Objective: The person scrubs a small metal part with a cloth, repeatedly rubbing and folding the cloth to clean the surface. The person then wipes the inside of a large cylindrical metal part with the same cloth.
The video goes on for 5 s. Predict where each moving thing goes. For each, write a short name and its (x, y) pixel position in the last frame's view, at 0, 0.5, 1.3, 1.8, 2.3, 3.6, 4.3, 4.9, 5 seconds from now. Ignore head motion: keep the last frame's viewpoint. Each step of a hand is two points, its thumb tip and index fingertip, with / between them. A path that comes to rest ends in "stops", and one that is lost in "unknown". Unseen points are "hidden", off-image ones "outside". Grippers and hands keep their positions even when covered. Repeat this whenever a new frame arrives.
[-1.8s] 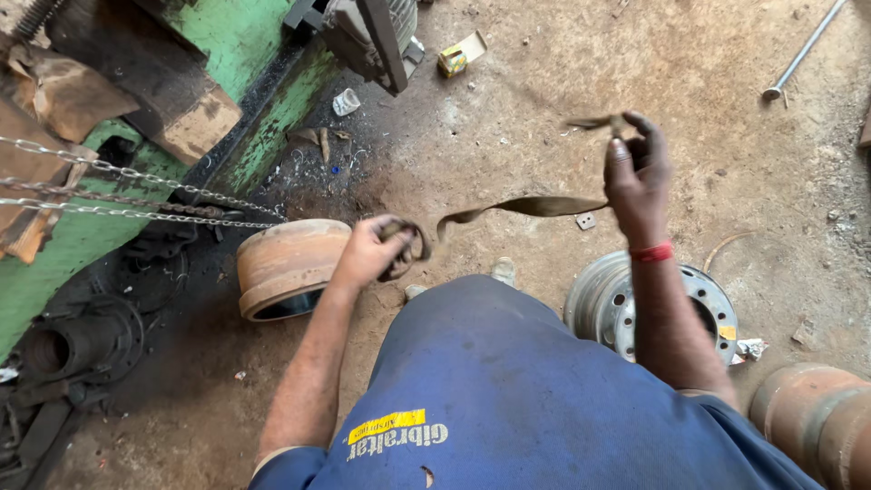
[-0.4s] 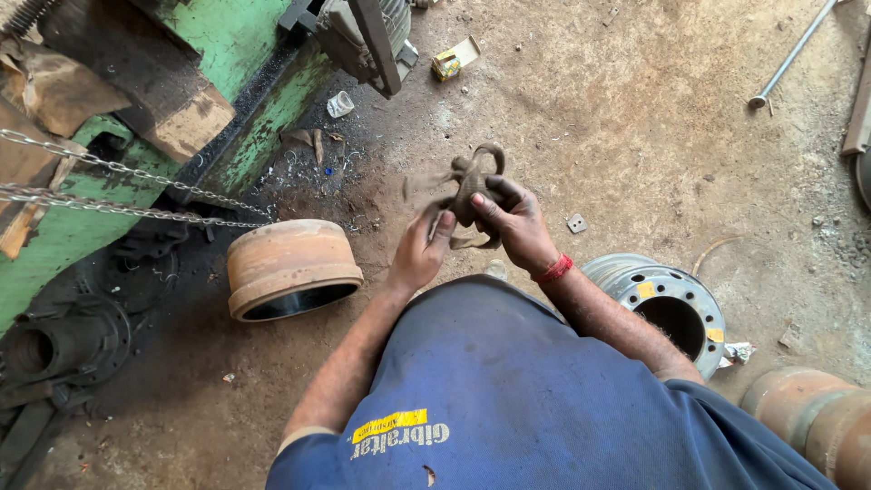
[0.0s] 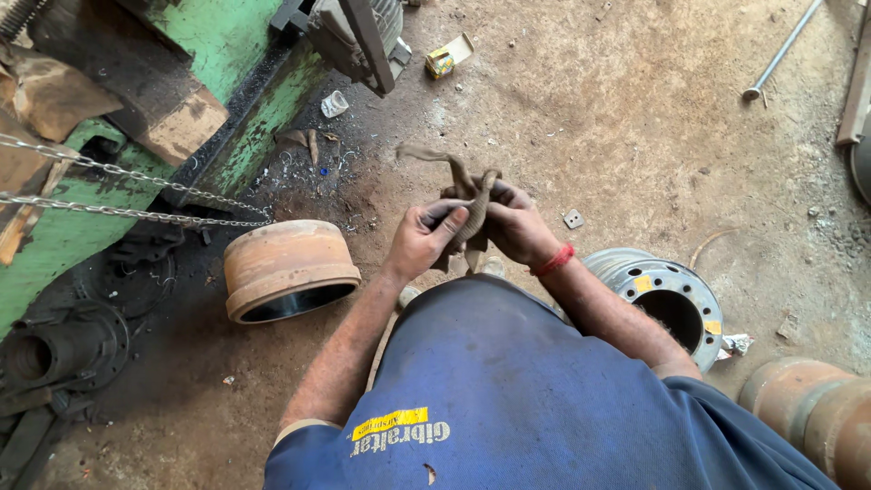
dirty olive-brown cloth strap: (471, 207) (464, 216) (486, 234) (444, 210) (443, 208) (479, 208) (489, 213) (490, 197) (493, 196)
left hand: (464, 215)/(475, 211) (461, 215)/(463, 204) (477, 248)/(483, 205) (440, 194)/(436, 187) (450, 207)/(457, 184) (463, 248)/(470, 233) (467, 211)/(480, 204) (461, 215)/(468, 214) (451, 220)/(462, 215)
right hand: (485, 201)/(468, 182) (480, 211)/(466, 202) (466, 221)/(458, 218) (493, 197)/(485, 215) (489, 208)/(474, 204) (502, 158)/(498, 165) (499, 165)/(495, 168) (518, 135)/(511, 134) (527, 122)/(521, 122)

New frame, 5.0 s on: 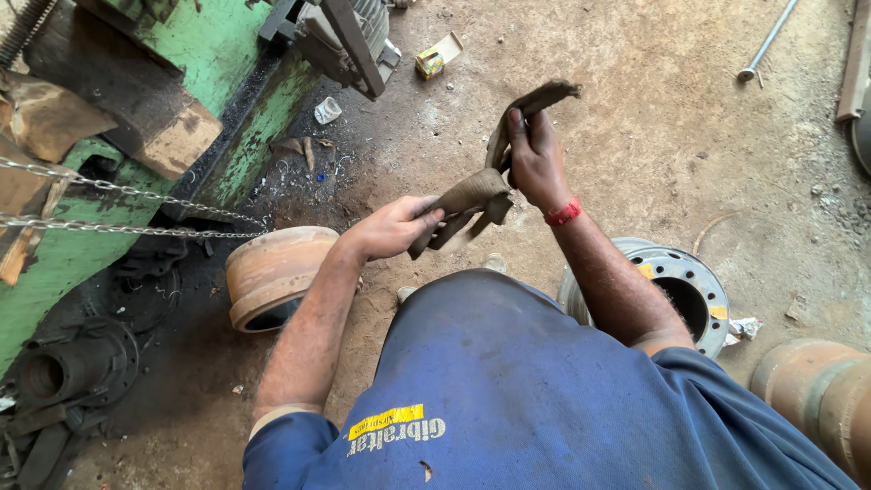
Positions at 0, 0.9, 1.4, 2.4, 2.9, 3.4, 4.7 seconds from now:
dirty olive-brown cloth strap: (483, 189) (481, 192) (476, 199) (464, 192) (462, 198) (433, 195) (450, 185)
left hand: (441, 216)/(453, 210) (445, 208)/(453, 189) (465, 233)/(455, 210) (449, 201)/(463, 180) (448, 208)/(444, 193) (417, 178)/(426, 167) (441, 184)/(427, 182)
right hand: (514, 113)/(509, 114) (527, 96)/(516, 104) (496, 102)/(496, 105) (451, 209)/(441, 183) (450, 224)/(454, 229) (472, 200)/(467, 194) (472, 205)/(468, 197)

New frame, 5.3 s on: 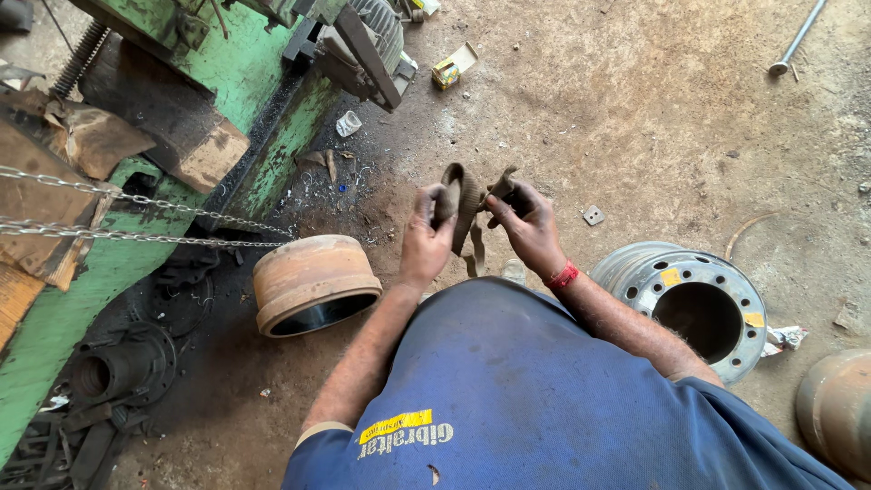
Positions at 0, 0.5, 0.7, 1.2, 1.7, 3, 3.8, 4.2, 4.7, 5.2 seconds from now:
dirty olive-brown cloth strap: (467, 204) (460, 207) (461, 212) (468, 217) (453, 206) (472, 222) (462, 228) (459, 222) (451, 215) (459, 219)
left hand: (455, 217)/(452, 198) (458, 216)/(455, 197) (458, 221)/(460, 201) (463, 222)/(453, 189) (445, 205)/(438, 186) (471, 225)/(464, 195) (454, 221)/(448, 204) (432, 200)/(448, 192) (429, 191)/(443, 182) (439, 202)/(444, 196)
right hand: (490, 202)/(489, 190) (472, 230)/(473, 218) (477, 225)/(477, 216) (497, 206)/(490, 196) (519, 199)/(518, 195) (474, 244)/(474, 203) (494, 219)/(484, 204) (510, 207)/(497, 199) (526, 213)/(517, 205) (530, 247)/(520, 234)

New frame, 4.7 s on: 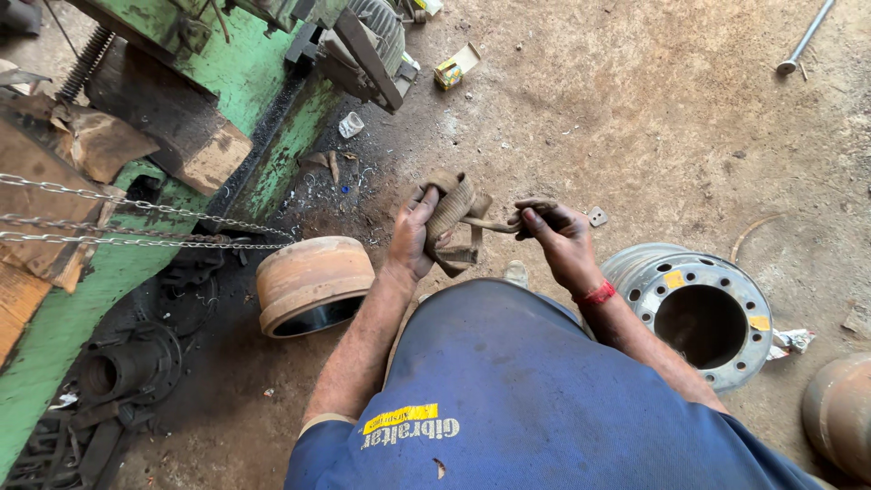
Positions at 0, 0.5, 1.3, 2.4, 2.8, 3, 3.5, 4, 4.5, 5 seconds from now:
dirty olive-brown cloth strap: (453, 215) (461, 219) (476, 217) (482, 235) (474, 241) (470, 242) (480, 256) (482, 248) (474, 238) (470, 246)
left hand: (431, 191)/(445, 183) (442, 202)/(446, 196) (472, 220)/(461, 208) (476, 229)/(467, 215) (462, 220)/(466, 226) (447, 208)/(453, 216) (457, 229)/(457, 234) (468, 243)/(457, 237) (480, 260)/(459, 220) (455, 245)/(451, 237)
right hand: (528, 214)/(519, 205) (532, 247)/(522, 234) (482, 242)/(483, 196) (503, 237)/(487, 223) (491, 244)/(484, 223) (494, 268)/(483, 227) (498, 278)/(497, 241) (504, 265)/(501, 231) (492, 251)/(492, 220) (483, 269)/(481, 254)

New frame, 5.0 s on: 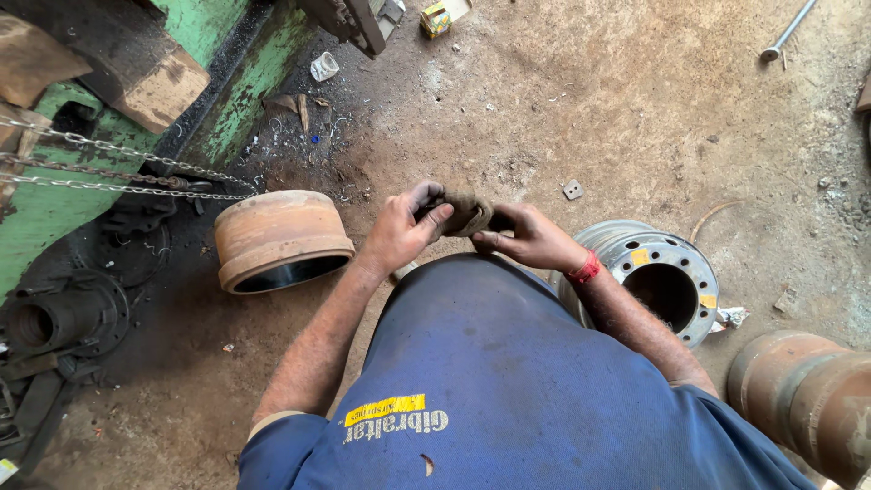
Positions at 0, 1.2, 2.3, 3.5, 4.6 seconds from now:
dirty olive-brown cloth strap: (464, 214) (479, 229) (430, 186) (445, 181) (467, 152)
left hand: (449, 211)/(444, 201) (453, 218)/(455, 211) (426, 181)/(435, 159) (447, 192)/(440, 170) (461, 198)/(455, 183)
right hand: (477, 240)/(475, 223) (506, 238)/(497, 210) (492, 224)/(490, 194) (466, 174)/(456, 158) (468, 117)/(472, 71)

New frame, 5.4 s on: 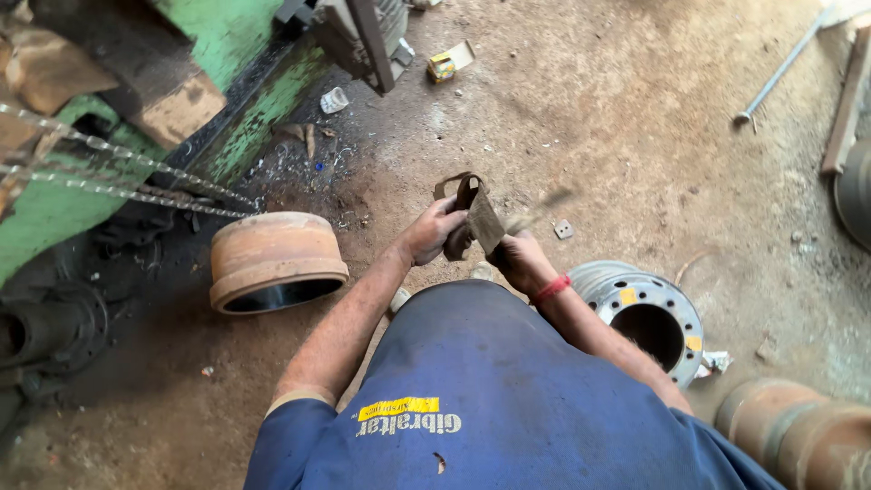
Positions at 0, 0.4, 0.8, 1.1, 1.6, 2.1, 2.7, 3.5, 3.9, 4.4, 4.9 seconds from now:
dirty olive-brown cloth strap: (476, 218) (496, 225) (496, 240) (486, 226) (466, 234) (467, 237) (464, 236) (476, 256) (474, 256) (463, 260) (463, 254)
left hand: (468, 211)/(481, 205) (500, 232)/(493, 220) (500, 249)/(503, 232) (487, 228)/(473, 203) (473, 233)/(467, 212) (462, 224)/(457, 204) (460, 233)/(458, 225) (474, 249)/(479, 238) (466, 251)/(476, 247) (460, 255)/(473, 249) (458, 242)/(462, 244)
right hand: (485, 226)/(477, 220) (462, 234)/(454, 221) (442, 199)/(436, 180) (467, 180)/(448, 160) (461, 185)/(443, 185) (485, 231)/(464, 207) (504, 212)/(491, 200) (514, 253)/(496, 243) (485, 243)/(492, 233) (472, 252)/(479, 233) (476, 250)/(483, 234)

